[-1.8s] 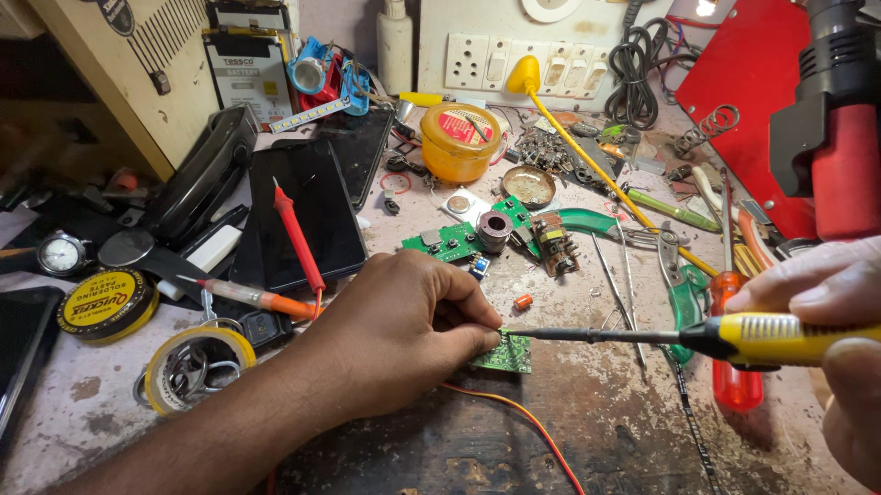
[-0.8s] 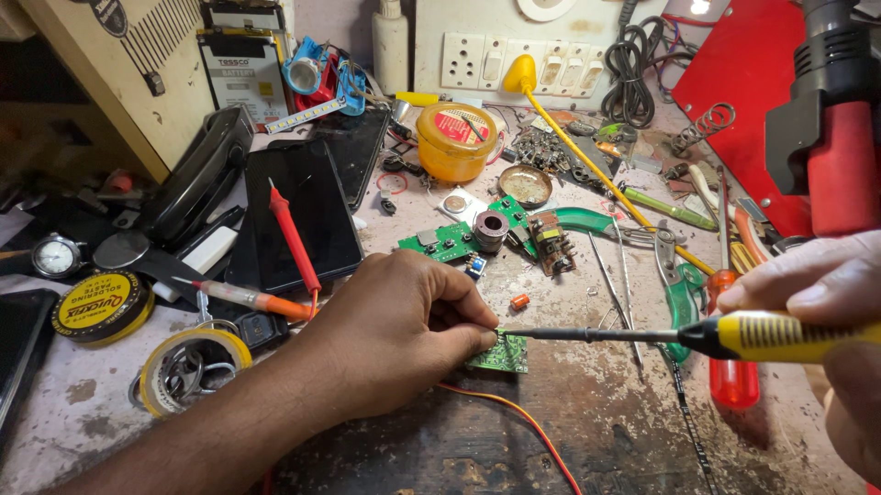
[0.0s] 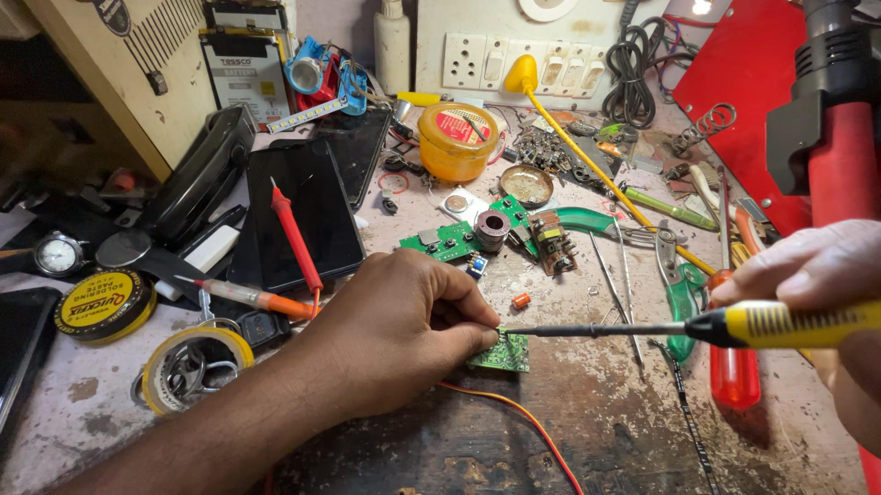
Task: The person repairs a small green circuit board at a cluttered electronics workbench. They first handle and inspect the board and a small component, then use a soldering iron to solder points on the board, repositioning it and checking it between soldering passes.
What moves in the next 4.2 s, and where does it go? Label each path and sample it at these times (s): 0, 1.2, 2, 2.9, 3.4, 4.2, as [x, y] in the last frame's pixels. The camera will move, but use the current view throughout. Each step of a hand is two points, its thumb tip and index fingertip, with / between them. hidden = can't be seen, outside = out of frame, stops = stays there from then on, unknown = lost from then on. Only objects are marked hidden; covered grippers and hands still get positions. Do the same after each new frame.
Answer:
yellow soldering iron: [757, 325] [778, 317] [793, 310] [792, 338] [777, 338] [781, 279]
left hand: [483, 339]/[488, 327] [487, 340]/[490, 328] [490, 340]/[494, 322] [491, 352]/[491, 334] [491, 348]/[492, 335] [498, 381]/[483, 318]
right hand: [829, 306]/[809, 302] [874, 294]/[834, 280] [808, 278]/[753, 282] [787, 300]/[787, 302] [819, 297]/[749, 313] [879, 270]/[830, 258]

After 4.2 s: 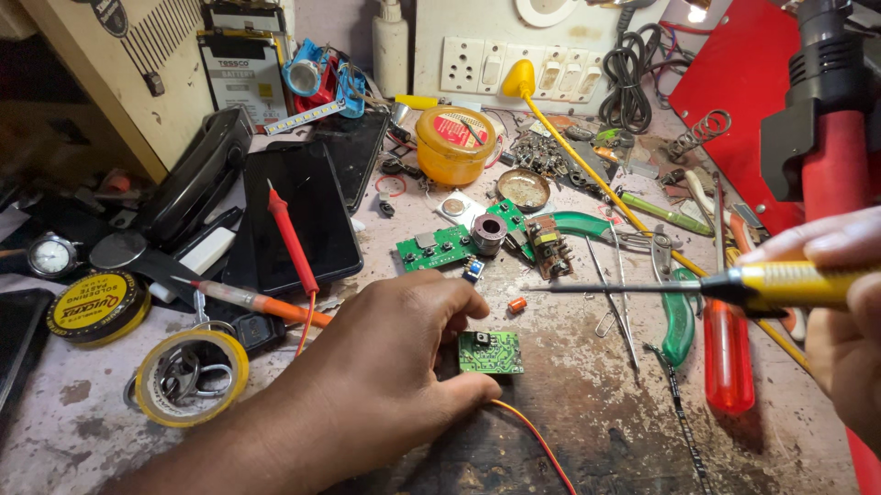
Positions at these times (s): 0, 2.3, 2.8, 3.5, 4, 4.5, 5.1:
small green circuit board: [490, 352] [469, 318] [478, 328] [481, 332] [488, 343] stops
yellow soldering iron: [771, 286] hidden hidden [804, 259] [779, 265] [802, 366] [781, 390]
left hand: [488, 387]/[474, 323] [512, 367]/[461, 281] [503, 372]/[495, 287] [479, 365]/[474, 303] [480, 375]/[492, 316] [475, 376]/[494, 319] [476, 377]/[486, 320]

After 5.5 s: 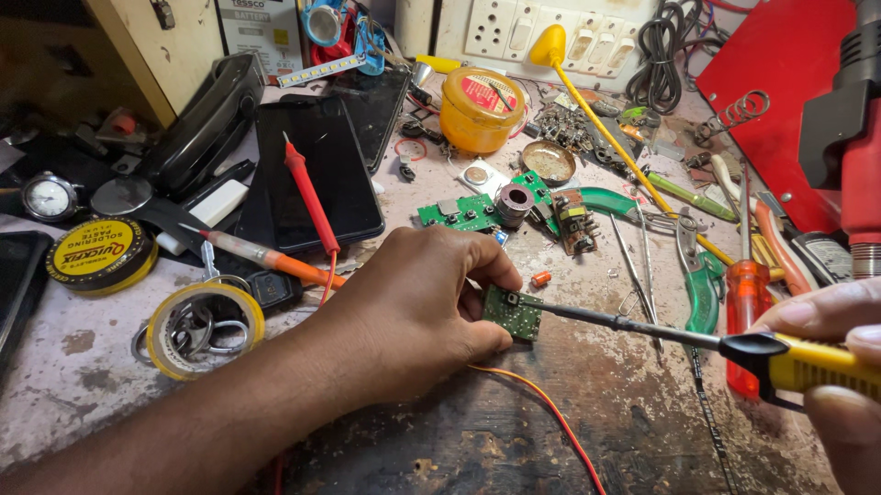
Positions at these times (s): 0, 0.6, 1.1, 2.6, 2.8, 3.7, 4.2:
yellow soldering iron: [791, 363] [798, 332] [798, 333] [799, 332] [800, 334] [798, 346] [792, 365]
right hand: [807, 375]/[846, 329] [831, 345]/[848, 311] [840, 339]/[850, 325] [842, 344]/[853, 326] [845, 346]/[852, 328] [831, 359]/[846, 337] [824, 388]/[851, 354]

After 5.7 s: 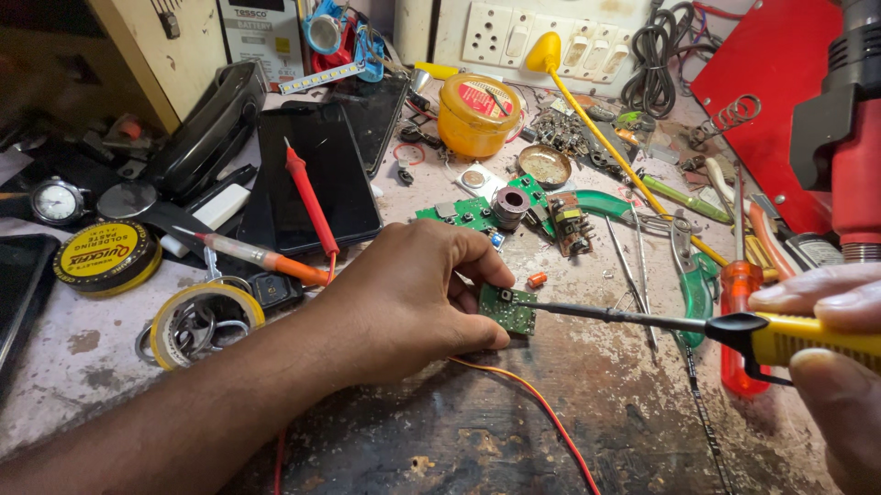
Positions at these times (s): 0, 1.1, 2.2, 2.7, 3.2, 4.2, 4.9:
small green circuit board: [507, 309] [510, 315] [474, 300] [478, 301] [479, 304] [490, 308] [488, 308]
yellow soldering iron: [778, 340] [814, 341] outside outside outside outside outside
left hand: [500, 347]/[501, 286] [493, 297]/[489, 292] [463, 277]/[453, 272] [469, 279]/[455, 272] [470, 282]/[457, 278] [477, 285]/[462, 277] [481, 285]/[464, 279]
right hand: [810, 350]/[823, 331] [799, 337]/[842, 291] outside outside outside outside outside

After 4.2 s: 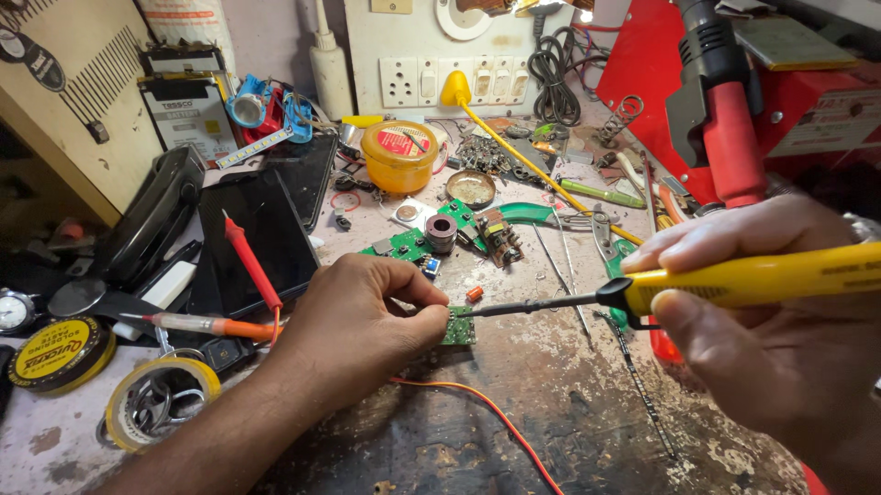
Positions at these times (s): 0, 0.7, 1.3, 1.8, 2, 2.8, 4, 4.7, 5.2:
small green circuit board: [454, 326] [453, 326] [451, 324] [451, 324] [453, 333] [448, 330] [448, 330] [448, 330] [437, 312]
yellow soldering iron: [695, 286] [696, 250] [694, 237] [706, 230] [743, 192] [693, 113] [678, 155] [663, 161] [691, 177]
left hand: [444, 312]/[436, 309] [446, 312]/[437, 310] [444, 312]/[436, 309] [441, 314]/[443, 299] [440, 322]/[445, 303] [411, 250]/[389, 240] [461, 355]/[431, 288] [447, 369]/[439, 305] [434, 343]/[431, 285]
right hand: [671, 300]/[699, 248] [670, 265]/[671, 238] [667, 253]/[669, 222] [693, 236]/[698, 206] [759, 190]/[749, 168] [656, 112]/[681, 93] [637, 160]/[652, 150] [623, 160]/[638, 152] [692, 162]/[701, 148]

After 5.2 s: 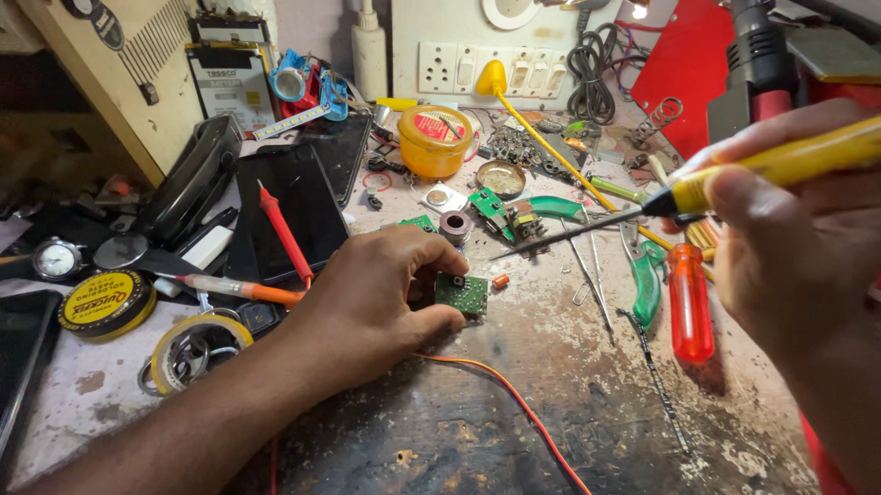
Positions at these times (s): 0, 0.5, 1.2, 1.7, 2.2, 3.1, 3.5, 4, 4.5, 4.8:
yellow soldering iron: [716, 186] [686, 220] [682, 215] [686, 205] stops
left hand: [457, 322]/[458, 269] [458, 326]/[458, 270] [458, 297]/[457, 273] [453, 278]/[453, 272] unknown
right hand: [718, 172]/[728, 159] [682, 217]/[702, 191] [675, 210]/[690, 184] [680, 201]/[695, 177] [671, 192]/[680, 176] [680, 191]/[691, 169] [674, 198]/[683, 178] [675, 198]/[684, 177] [683, 193]/[693, 172] [673, 196]/[685, 177]

